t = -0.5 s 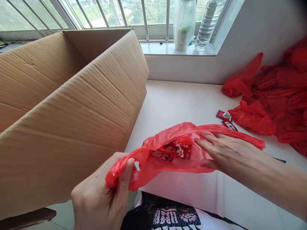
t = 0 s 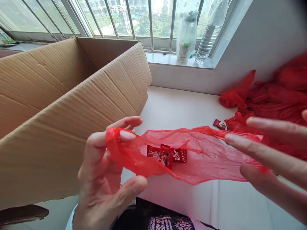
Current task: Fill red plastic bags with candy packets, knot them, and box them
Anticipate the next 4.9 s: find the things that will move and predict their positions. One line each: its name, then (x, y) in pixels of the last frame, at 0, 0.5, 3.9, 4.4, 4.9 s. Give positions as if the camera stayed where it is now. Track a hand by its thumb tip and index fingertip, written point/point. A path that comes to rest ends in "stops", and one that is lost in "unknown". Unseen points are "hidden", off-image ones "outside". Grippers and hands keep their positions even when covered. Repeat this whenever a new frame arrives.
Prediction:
red plastic bag: (177, 155) (179, 191) (42, 118) hidden hidden
red plastic bag: (241, 124) (241, 124) (241, 124) (243, 121) (232, 112)
left hand: (151, 169)/(133, 133) (196, 149)/(198, 165) unknown

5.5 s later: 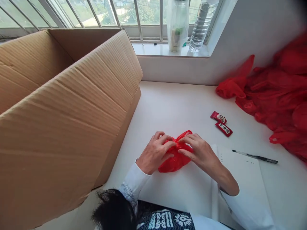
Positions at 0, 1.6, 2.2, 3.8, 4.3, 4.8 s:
red plastic bag: (175, 157) (175, 155) (178, 169) (178, 169) (171, 167) (180, 172)
left hand: (174, 150)/(177, 147) (195, 204)/(204, 185) (162, 172)/(153, 181) (131, 189)/(148, 181) unknown
right hand: (182, 148)/(180, 146) (194, 186)/(181, 167) (194, 184)/(200, 185) unknown

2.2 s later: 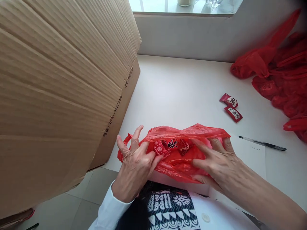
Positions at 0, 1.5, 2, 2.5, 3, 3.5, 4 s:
red plastic bag: (177, 152) (178, 153) (170, 151) (181, 158) (186, 174) (169, 168) (166, 160)
left hand: (160, 156)/(150, 163) (125, 175)/(144, 169) unknown

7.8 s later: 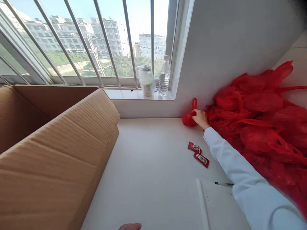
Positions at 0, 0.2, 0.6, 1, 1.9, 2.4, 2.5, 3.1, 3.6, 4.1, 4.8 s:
red plastic bag: (190, 119) (177, 127) (146, 212) (144, 211) (151, 226) outside outside outside (154, 219) (159, 213) (157, 217)
right hand: (189, 113)/(190, 112) (182, 125)/(182, 123) (159, 219)/(152, 203) (169, 198)/(163, 199) (186, 196)/(185, 195) outside outside outside/(169, 203) (182, 214)/(177, 212) (172, 204)/(163, 200) (177, 229)/outside

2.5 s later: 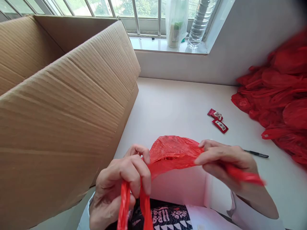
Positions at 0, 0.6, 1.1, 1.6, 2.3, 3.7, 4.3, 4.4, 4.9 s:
red plastic bag: (174, 154) (171, 155) (167, 150) (170, 149) (168, 151) (169, 155) (168, 151) (171, 152) (169, 154)
left hand: (143, 205)/(139, 205) (190, 210)/(173, 163) (153, 156)/(148, 166) (158, 152)/(162, 153) (156, 155)/(155, 150) (153, 170)/(156, 160) (162, 163)/(163, 166) (156, 160)/(158, 160) (156, 162)/(156, 157)
right hand: (202, 165)/(196, 168) (182, 172)/(181, 142) (192, 151)/(186, 150) (181, 146)/(173, 143) (183, 160)/(172, 159) (175, 154)/(171, 151) (178, 157)/(175, 162) (193, 156)/(188, 161) (185, 164)/(176, 164)

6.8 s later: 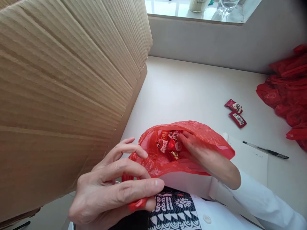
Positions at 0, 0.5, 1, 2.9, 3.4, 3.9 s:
red plastic bag: (180, 148) (182, 153) (180, 149) (182, 149) (182, 151) (236, 166)
red candy packet with gold print: hidden (190, 140) (189, 145) (228, 114) (230, 116) hidden
left hand: (156, 191)/(161, 190) (170, 211)/(160, 222) (182, 205)/(185, 211) (161, 202)/(135, 135) (127, 173)/(156, 182) (153, 143)/(151, 135)

